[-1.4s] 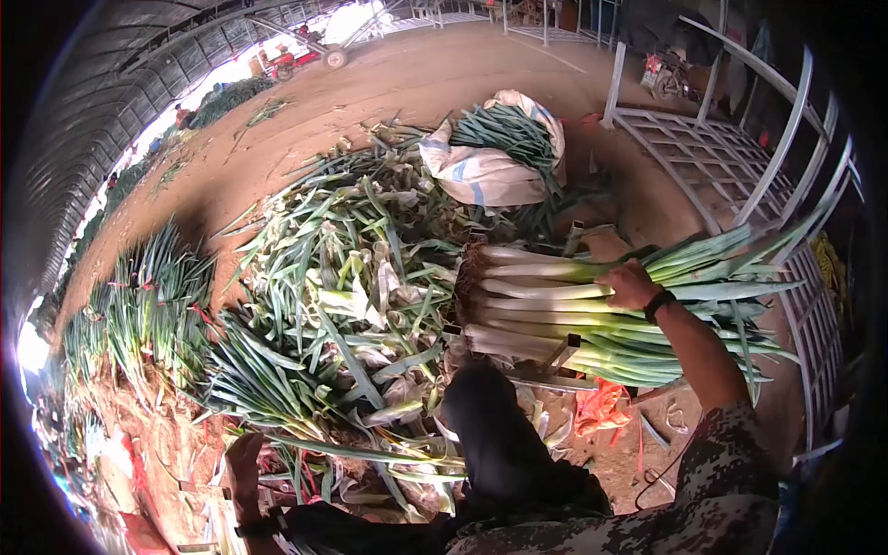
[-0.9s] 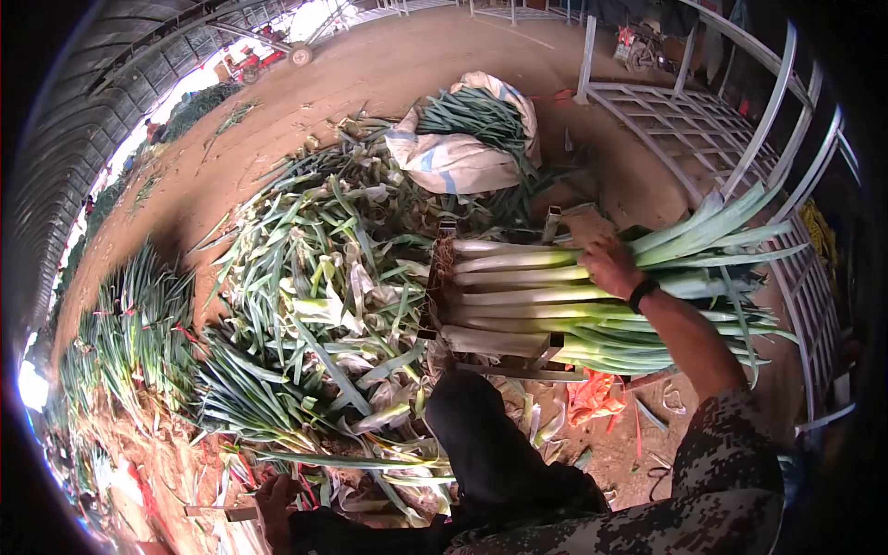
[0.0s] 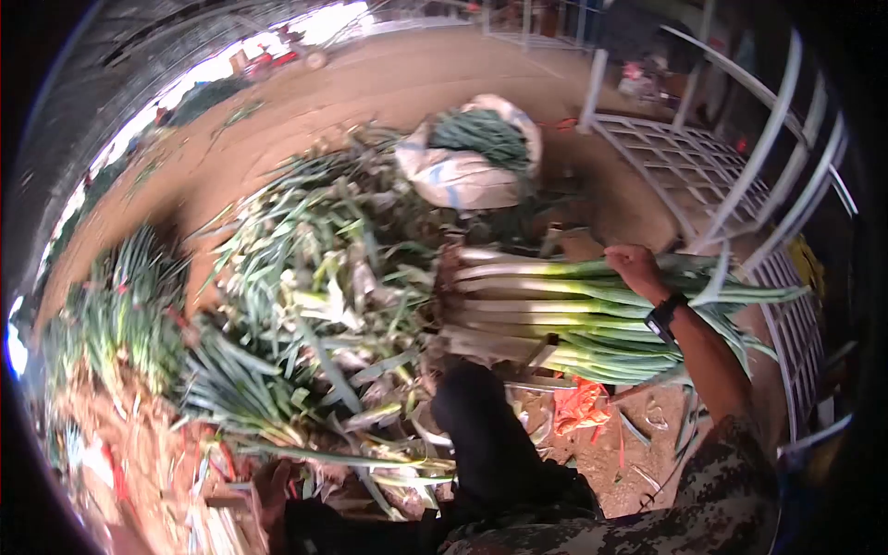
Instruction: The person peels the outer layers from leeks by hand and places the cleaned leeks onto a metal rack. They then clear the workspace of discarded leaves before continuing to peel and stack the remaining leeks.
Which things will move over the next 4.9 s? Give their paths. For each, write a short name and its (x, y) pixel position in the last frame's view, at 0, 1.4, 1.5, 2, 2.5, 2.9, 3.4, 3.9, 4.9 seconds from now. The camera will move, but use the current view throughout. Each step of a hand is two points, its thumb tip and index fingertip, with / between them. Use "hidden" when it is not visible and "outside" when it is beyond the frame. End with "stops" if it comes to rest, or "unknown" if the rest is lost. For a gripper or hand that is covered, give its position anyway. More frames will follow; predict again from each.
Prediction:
large leafy leek with roots: hidden (266, 402) (255, 398) (206, 388) (196, 415) (255, 361) (231, 371) (228, 329) (172, 447)
left hand: (288, 460)/(295, 461) (306, 423)/(317, 429) (287, 415)/(297, 417) (229, 419)/(243, 407) (239, 467)/(244, 452) (372, 478)/(352, 451) (230, 404)/(241, 400) (332, 449)/(337, 439) (163, 442)/(170, 434)
right hand: (608, 260)/(607, 254) (262, 383)/(262, 387) (262, 388)/(262, 392) (255, 399)/(254, 402) (254, 387)/(253, 391) (263, 345)/(257, 375) (256, 384)/(265, 387) (249, 347)/(254, 361) (326, 425)/(348, 416)

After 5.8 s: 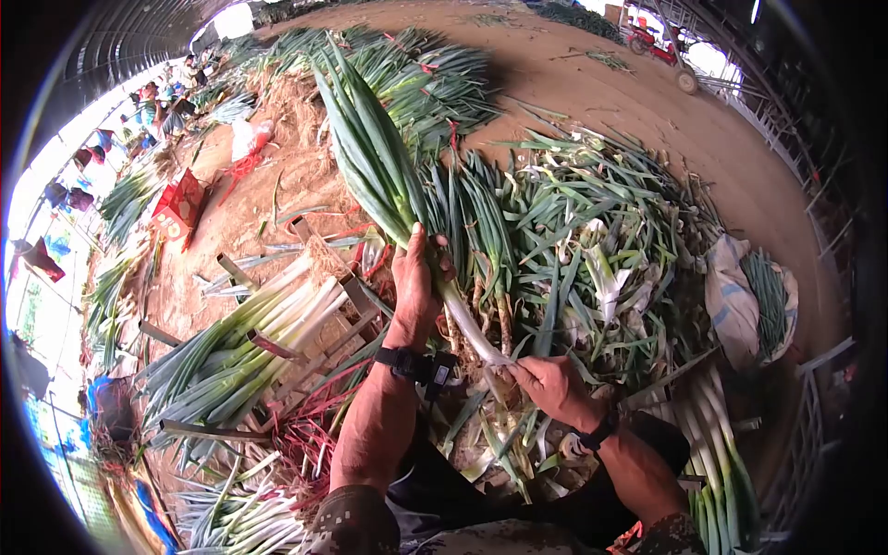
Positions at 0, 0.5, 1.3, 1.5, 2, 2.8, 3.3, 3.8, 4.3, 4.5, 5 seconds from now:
large leafy leek with roots: (412, 239) (365, 239) (386, 244) (378, 240) (373, 249) (365, 247) (403, 228) (486, 222) (489, 224) (489, 225) (477, 227)
left hand: (414, 226)/(426, 238) (363, 226)/(372, 233) (374, 226)/(392, 223) (369, 227)/(387, 228) (371, 233)/(383, 237) (364, 229)/(377, 238) (404, 225)/(420, 223) (513, 274)/(513, 247) (485, 255)/(493, 253) (503, 275)/(512, 274) (489, 261)/(500, 259)
right hand: (513, 371)/(516, 368) (578, 484)/(586, 479) (517, 392)/(531, 396) (531, 442)/(549, 443) (530, 377)/(523, 352) (619, 468)/(608, 484) (536, 384)/(551, 342) (519, 366)/(512, 365) (528, 365)/(522, 361) (523, 368)/(519, 369) (536, 362)/(535, 360)

